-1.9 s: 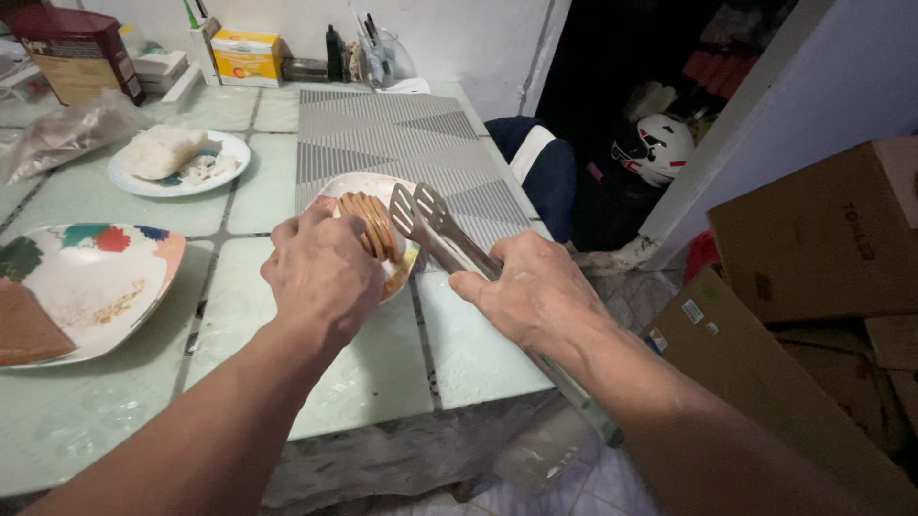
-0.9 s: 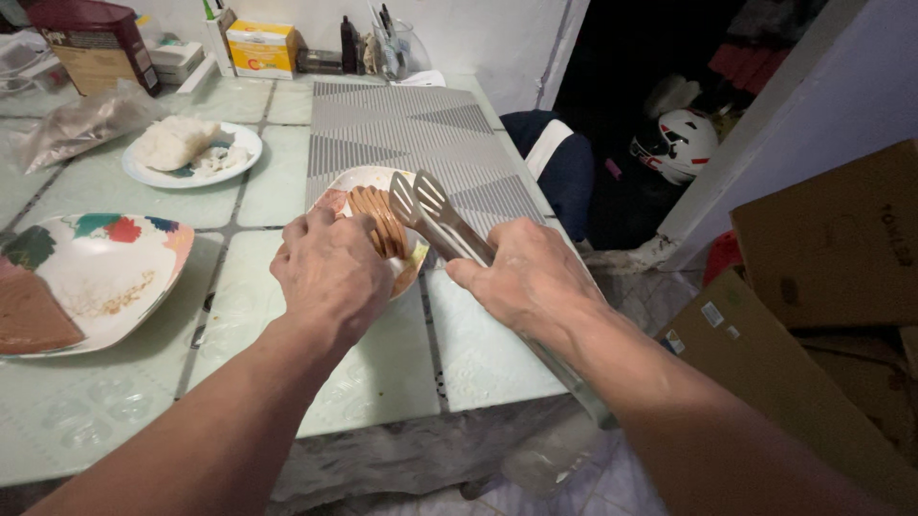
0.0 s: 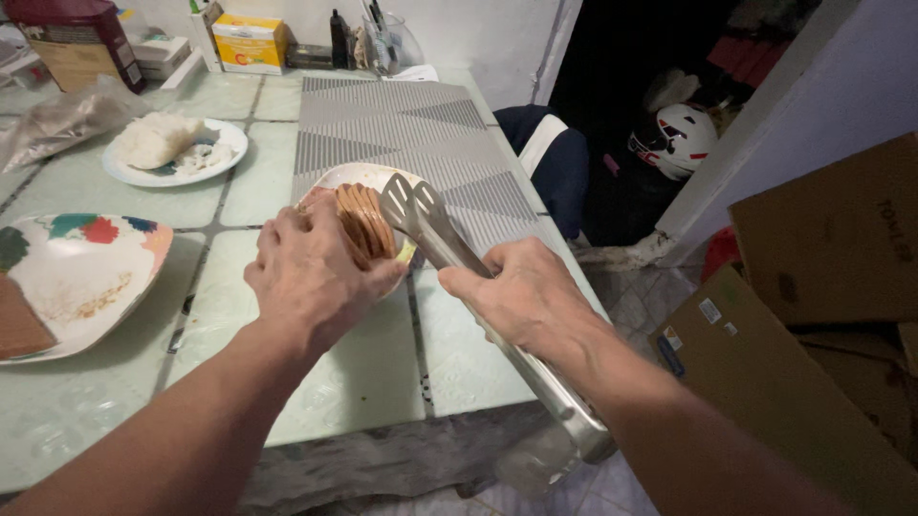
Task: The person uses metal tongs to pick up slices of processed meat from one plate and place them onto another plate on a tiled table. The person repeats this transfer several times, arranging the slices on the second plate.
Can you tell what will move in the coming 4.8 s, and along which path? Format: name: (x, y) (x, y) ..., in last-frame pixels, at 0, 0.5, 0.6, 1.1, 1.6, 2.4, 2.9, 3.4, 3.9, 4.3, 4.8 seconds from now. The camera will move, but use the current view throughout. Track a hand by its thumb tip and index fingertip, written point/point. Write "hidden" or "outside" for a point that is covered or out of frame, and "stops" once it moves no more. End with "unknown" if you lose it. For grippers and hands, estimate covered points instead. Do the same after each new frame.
round processed meat slice: hidden hidden hidden hidden hidden hidden (398, 213) (397, 211) (400, 208) (409, 213) (377, 185)
left hand: (401, 274)/(322, 197) (404, 293)/(305, 209) (400, 295)/(291, 195) (377, 234)/(279, 211) (268, 243)/(274, 247) (289, 242)/(283, 251) (292, 248)/(279, 253) (334, 222)/(334, 199) (357, 239)/(353, 216) (371, 245)/(365, 218) (346, 232)/(348, 204)
right hand: (450, 284)/(481, 304) (460, 280)/(492, 311) (462, 281)/(489, 309) (464, 275)/(490, 309) (470, 272)/(493, 305) (459, 284)/(486, 292) (455, 282)/(484, 290) (446, 274)/(471, 292) (450, 278)/(463, 302) (467, 264)/(470, 289) (446, 241)/(449, 267)

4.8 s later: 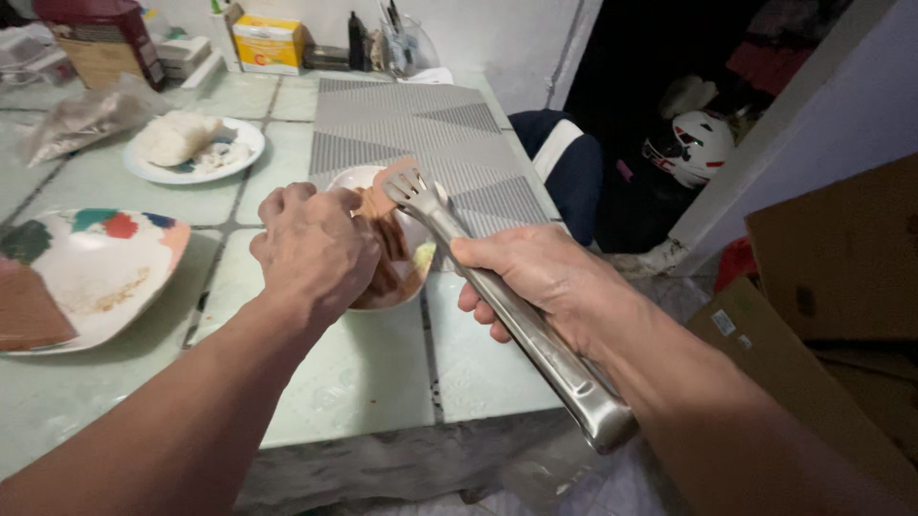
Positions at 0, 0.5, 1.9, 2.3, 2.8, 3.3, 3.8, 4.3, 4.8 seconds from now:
metal tongs: (495, 294) (394, 284) (140, 303) (136, 314) (119, 325) (171, 301) (290, 292) (411, 289) (486, 302)
round processed meat slice: (390, 188) (279, 181) (41, 236) (42, 251) (42, 260) stops
left hand: (358, 234)/(360, 206) (252, 234)/(249, 217) (11, 307)/(7, 277) outside/(8, 295) (6, 311)/(14, 295) (53, 307)/(24, 277) (175, 271)/(173, 239) (290, 256)/(279, 219) (361, 259)/(348, 220)
right hand: (458, 245)/(461, 271) (347, 240)/(357, 272) (112, 326)/(154, 319) (94, 343)/(153, 331) (51, 360)/(138, 337) (89, 301)/(183, 296) (223, 279)/(285, 258) (367, 283)/(411, 286) (446, 289)/(481, 303)

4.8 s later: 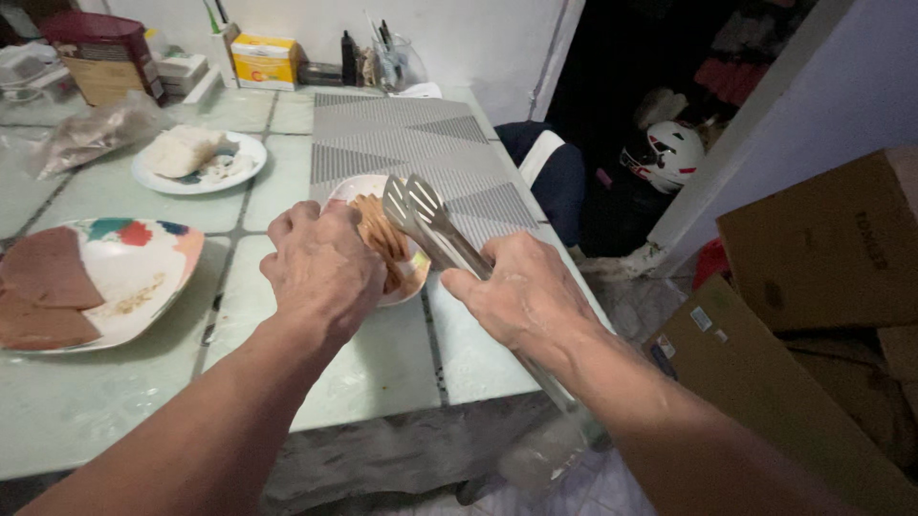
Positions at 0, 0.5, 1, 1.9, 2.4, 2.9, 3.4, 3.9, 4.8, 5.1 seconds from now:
metal tongs: (483, 294) (496, 298) (493, 299) (487, 296) (489, 305) (496, 321) (495, 317) (451, 311) (298, 323) (251, 331)
round processed meat slice: hidden hidden hidden (404, 209) (409, 210) (417, 211) (417, 202) (358, 188) (165, 218) (100, 242)
left hand: (366, 259)/(352, 224) (401, 258)/(383, 226) (398, 260)/(387, 231) (415, 271)/(385, 242) (410, 261)/(405, 240) (428, 246)/(421, 227) (428, 238)/(429, 228) (377, 233)/(374, 226) (202, 259)/(222, 268) (156, 277)/(166, 288)
right hand: (448, 282)/(479, 295) (461, 288)/(488, 298) (462, 290)/(487, 302) (454, 288)/(473, 303) (456, 284)/(470, 308) (464, 276)/(472, 298) (459, 265)/(465, 297) (412, 266)/(422, 289) (253, 319)/(292, 325) (208, 335)/(252, 332)

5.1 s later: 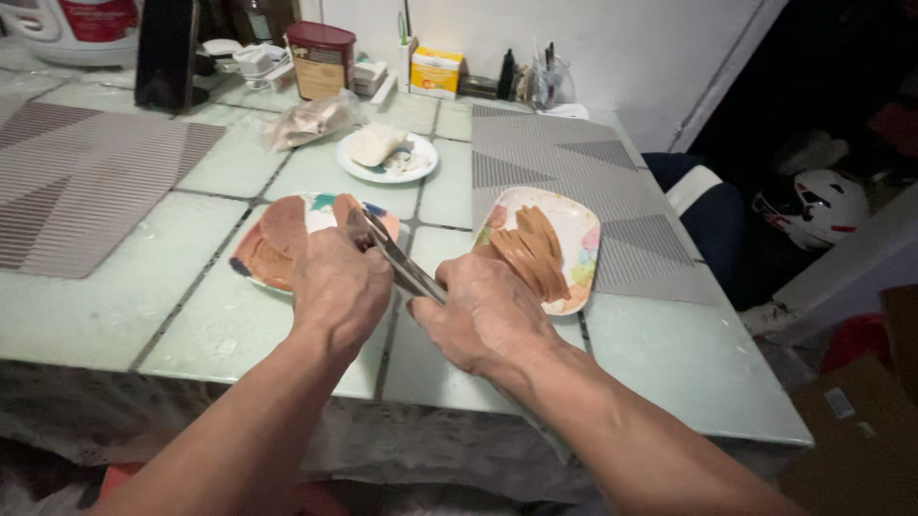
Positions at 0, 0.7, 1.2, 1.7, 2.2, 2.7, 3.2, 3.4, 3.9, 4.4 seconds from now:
metal tongs: (448, 311) (421, 314) (416, 321) (420, 316) (460, 294) (524, 282) (614, 291) (626, 296) (632, 298) (636, 295)
round processed meat slice: (347, 214) (310, 248) (302, 252) (304, 255) stops
left hand: (377, 249)/(376, 259) (336, 272)/(342, 268) (319, 269)/(317, 280) (316, 249)/(319, 273) (361, 240)/(366, 241) (424, 235)/(431, 222) (512, 224)/(503, 215) (520, 232)/(519, 209) (543, 237)/(539, 218) (546, 242)/(544, 221)
right hand: (419, 307)/(444, 312) (402, 325)/(433, 328) (390, 338)/(432, 335) (385, 332)/(432, 334) (425, 308)/(465, 314) (489, 279)/(514, 277) (587, 280)/(603, 292) (597, 283)/(617, 302) (602, 285)/(623, 297) (611, 293)/(634, 304)

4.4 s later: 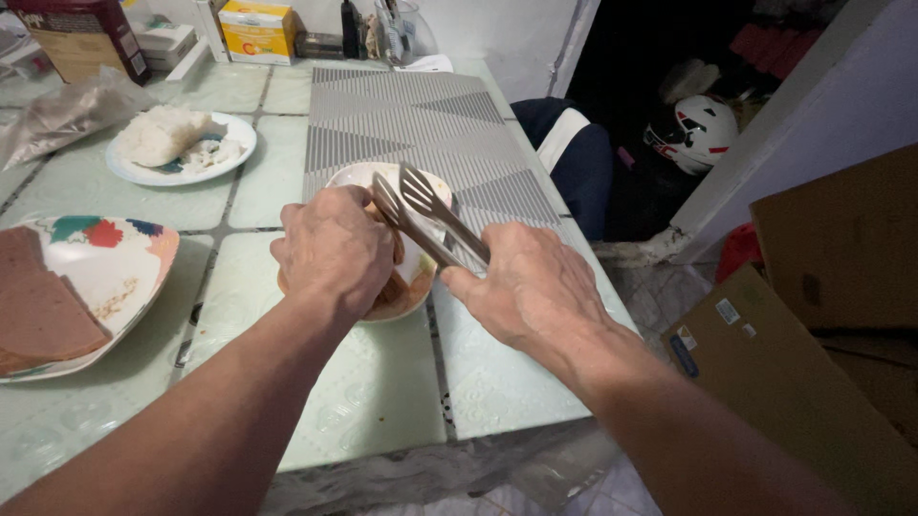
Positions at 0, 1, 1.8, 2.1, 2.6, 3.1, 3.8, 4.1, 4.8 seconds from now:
metal tongs: (480, 280) (492, 308) (490, 299) (467, 287) (379, 282) (309, 297) (259, 302) (223, 311) (187, 324)
round processed meat slice: hidden (391, 203) (386, 190) (354, 178) (251, 161) (166, 168) (92, 203) (45, 232) (116, 290)
left hand: (375, 234)/(377, 206) (384, 230)/(384, 216) (385, 248)/(383, 232) (348, 225)/(340, 197) (264, 209)/(269, 191) (189, 223)/(212, 199) (126, 219)/(151, 240) (71, 206)/(124, 263) (79, 278)/(106, 281)
right hand: (451, 283)/(482, 289) (453, 284)/(476, 307) (454, 269)/(472, 295) (428, 263)/(452, 286) (331, 264)/(366, 285) (256, 286)/(296, 323) (205, 312)/(256, 298) (183, 332)/(231, 330) (159, 350)/(201, 335)

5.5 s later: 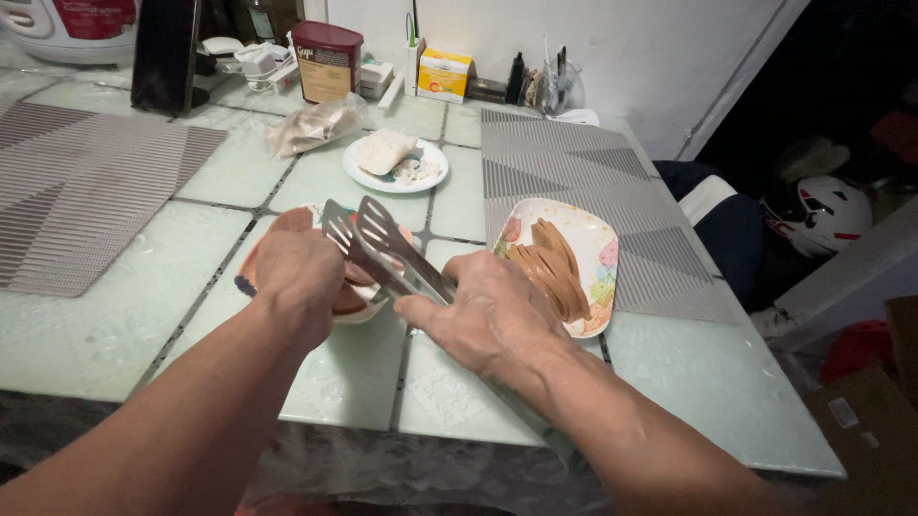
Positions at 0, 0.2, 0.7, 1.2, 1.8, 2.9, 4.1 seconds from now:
metal tongs: (442, 305) (447, 315) (440, 322) (432, 314) (454, 336) (433, 337) (422, 335)
round processed meat slice: (359, 269) (355, 270) (357, 270) (349, 263) (287, 240) stops
left hand: (330, 240)/(334, 245) (327, 241)/(337, 252) (317, 306)/(317, 304) (323, 262)/(325, 251) (375, 304)/(368, 286) (323, 283)/(323, 284) (368, 272)/(368, 257)
right hand: (399, 313)/(439, 321) (409, 307)/(453, 328) (403, 315)/(441, 329) (393, 301)/(442, 318) (421, 304)/(460, 340) (385, 307)/(441, 331) (396, 263)/(425, 262)

